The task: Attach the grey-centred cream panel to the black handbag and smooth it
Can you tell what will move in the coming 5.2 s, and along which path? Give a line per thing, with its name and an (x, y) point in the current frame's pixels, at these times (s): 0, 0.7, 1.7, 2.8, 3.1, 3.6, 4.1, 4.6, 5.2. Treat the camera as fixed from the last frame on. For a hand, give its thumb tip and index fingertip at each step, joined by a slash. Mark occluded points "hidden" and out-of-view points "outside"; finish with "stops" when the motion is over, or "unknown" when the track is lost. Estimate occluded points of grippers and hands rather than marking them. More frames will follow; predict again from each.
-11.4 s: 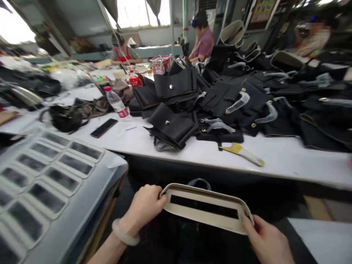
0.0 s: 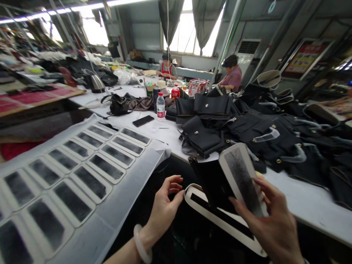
black handbag with cream lining: (217, 226) (217, 220) (213, 219) (207, 215) (205, 214) (208, 210) (209, 214) (209, 212) (219, 216)
grey-centred cream panel: (244, 185) (240, 201) (223, 205) (214, 208) (213, 207) (219, 207) (221, 210) (221, 210) (226, 216)
left hand: (182, 190)/(180, 179) (196, 190)/(200, 184) (187, 186)/(186, 182) (182, 187)/(197, 195) (183, 187)/(197, 195) (183, 184)/(196, 190) (184, 185)/(196, 188) (183, 187)/(194, 189) (183, 188)/(192, 190)
right hand: (237, 198)/(258, 178) (241, 214)/(248, 194) (230, 219)/(229, 198) (222, 215)/(215, 204) (216, 205)/(211, 200) (200, 205)/(197, 198) (203, 205)/(200, 193) (197, 208)/(191, 193) (198, 207)/(189, 192)

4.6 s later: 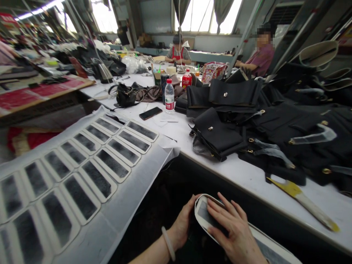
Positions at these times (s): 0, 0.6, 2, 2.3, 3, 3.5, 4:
black handbag with cream lining: (228, 239) (238, 247) (244, 250) (247, 254) (250, 256) (241, 250) (256, 255)
grey-centred cream panel: (243, 235) (250, 244) (254, 247) (256, 250) (257, 249) (253, 245) (258, 245)
left hand: (194, 195)/(206, 198) (194, 196)/(204, 198) (203, 202)/(207, 200) (205, 204)/(208, 203) (206, 205)/(210, 200) (209, 205)/(209, 191) (234, 231)/(263, 253)
right hand: (211, 224)/(204, 205) (212, 224)/(201, 203) (215, 225)/(203, 200) (216, 228)/(204, 201) (217, 228)/(205, 200) (218, 227)/(210, 198) outside

